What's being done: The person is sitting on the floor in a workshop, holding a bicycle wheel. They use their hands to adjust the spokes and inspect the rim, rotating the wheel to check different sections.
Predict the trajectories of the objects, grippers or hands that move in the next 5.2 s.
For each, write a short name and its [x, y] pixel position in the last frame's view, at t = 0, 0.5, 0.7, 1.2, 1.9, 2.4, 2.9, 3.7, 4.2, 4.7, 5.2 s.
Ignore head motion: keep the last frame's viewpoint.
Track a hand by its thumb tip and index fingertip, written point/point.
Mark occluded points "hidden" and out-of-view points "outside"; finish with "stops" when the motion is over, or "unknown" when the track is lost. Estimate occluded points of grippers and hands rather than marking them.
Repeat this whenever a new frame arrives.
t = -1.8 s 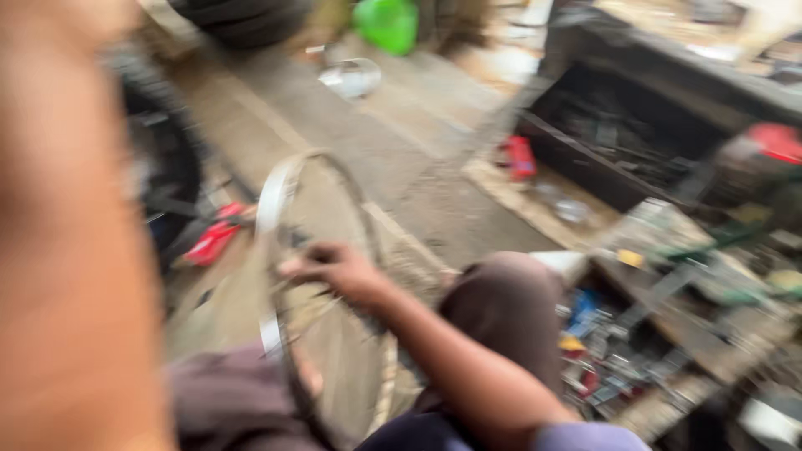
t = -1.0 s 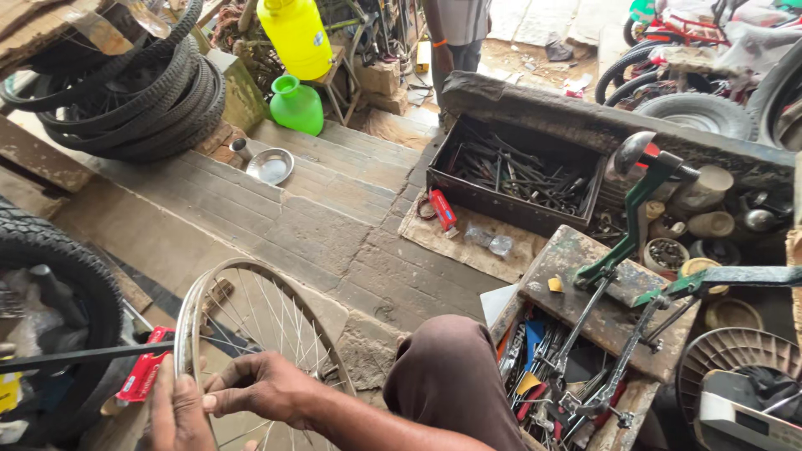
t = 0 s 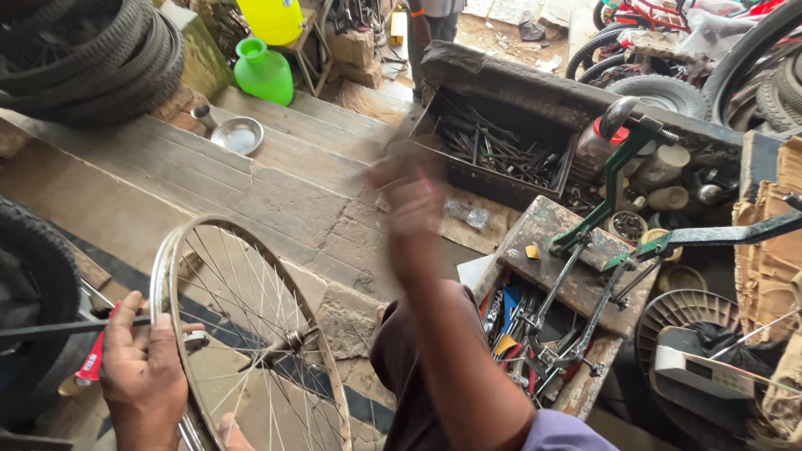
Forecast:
spoked metal bicycle wheel: [257, 353] [267, 366] [268, 374] [283, 418] [270, 403] [250, 369] [228, 346] [237, 356] [240, 346] [239, 351] [258, 352]
small round metal spoke key: [195, 340] [214, 338] [217, 345] [253, 368] [218, 353] [187, 321] [166, 308] [170, 325] [163, 323] [164, 325] [204, 309]
left hand: [164, 319]/[142, 299] [183, 320]/[172, 295] [190, 323]/[175, 299] [221, 343]/[196, 323] [184, 328]/[168, 309] [158, 302]/[155, 285] [136, 287]/[134, 271] [140, 303]/[140, 285] [132, 302]/[129, 289] [136, 302]/[133, 290] [172, 297]/[164, 275]
right hand: [386, 201]/[383, 164] [464, 157]/[491, 130] [432, 164]/[440, 126] [375, 194]/[310, 155] [465, 208]/[474, 176] [352, 138]/[314, 127] [299, 202]/[289, 195] [353, 418]/[386, 440] [333, 404]/[373, 441] [343, 406]/[379, 443] [248, 266]/[274, 372]

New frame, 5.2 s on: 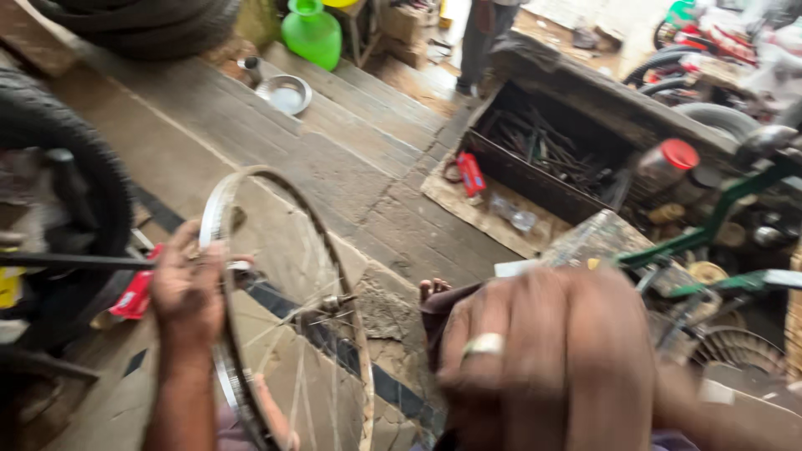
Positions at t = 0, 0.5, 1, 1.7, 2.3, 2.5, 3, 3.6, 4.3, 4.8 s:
spoked metal bicycle wheel: [293, 321] [284, 315] [243, 318] [273, 304] [280, 311] [276, 322] [283, 342] [327, 328] [300, 327] [303, 329]
small round metal spoke key: [242, 267] [223, 272] [155, 285] [202, 266] [213, 266] [215, 274] [259, 291] [325, 325] [274, 308] [274, 306]
left hand: [213, 249]/[202, 223] [196, 248]/[192, 226] [124, 253]/[149, 255] [178, 243]/[166, 224] [187, 241]/[174, 223] [194, 253]/[181, 234] [239, 270]/[223, 241] [300, 296]/[290, 247] [256, 283]/[240, 244] [252, 278]/[210, 237]
right hand: [742, 270]/[619, 399] [528, 149]/[526, 110] [715, 93]/outside [793, 117]/outside [384, 228]/[390, 188] [399, 184]/[404, 161] [400, 167]/[450, 125] [339, 233]/[341, 208] [323, 259]/[327, 232] [279, 311]/[290, 296]

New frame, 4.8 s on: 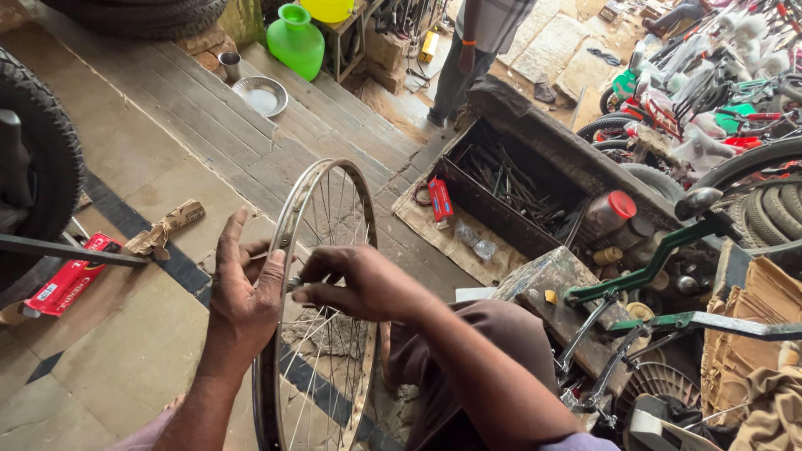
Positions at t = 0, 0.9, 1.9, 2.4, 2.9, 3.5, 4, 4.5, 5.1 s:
small round metal spoke key: [294, 287] [299, 269] [294, 271] [295, 273] [290, 270] [289, 266] [293, 279] [292, 270] [306, 274]
left hand: [276, 256]/[237, 211] [284, 257]/[269, 242] [279, 257]/[272, 235] [279, 253]/[272, 232] [273, 245]/[265, 225] [270, 247]/[263, 228] [281, 253]/[278, 236] [277, 253]/[274, 233] [289, 262]/[283, 245]
right hand: [301, 292]/[310, 280] [303, 273]/[305, 264] [288, 284]/[295, 265] [298, 281]/[284, 262] [286, 289]/[288, 246] [283, 284]/[289, 248] [301, 249]/[288, 279] [299, 268]/[279, 260] [301, 277]/[284, 280]

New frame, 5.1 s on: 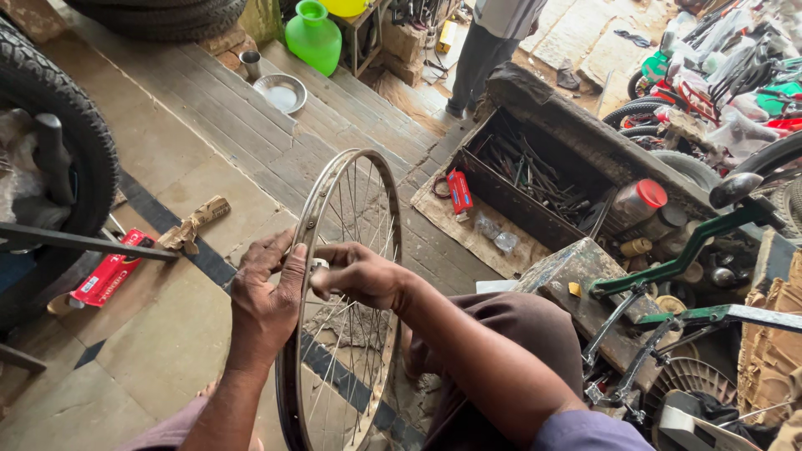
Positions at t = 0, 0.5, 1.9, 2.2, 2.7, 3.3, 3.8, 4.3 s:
spoked metal bicycle wheel: [341, 303] [336, 301] [342, 293] [333, 295] [336, 305] [334, 303] [338, 306] [345, 286]
small round metal spoke key: [318, 267] [297, 292] [316, 241] [320, 242] [313, 236] [321, 251] [325, 237] [346, 197]
left hand: [300, 254]/[295, 238] [267, 285]/[318, 217] [318, 301]/[292, 222] [312, 305]/[294, 218] [311, 305]/[281, 219] [301, 302]/[300, 222] [304, 300]/[300, 226] [329, 301]/[309, 232]
right hand: [313, 269]/[297, 273] [305, 284]/[284, 283] [323, 226]/[311, 235] [325, 227]/[304, 232] [307, 249]/[321, 231] [320, 237]/[304, 236] [318, 247]/[324, 237] [336, 201]/[344, 201]

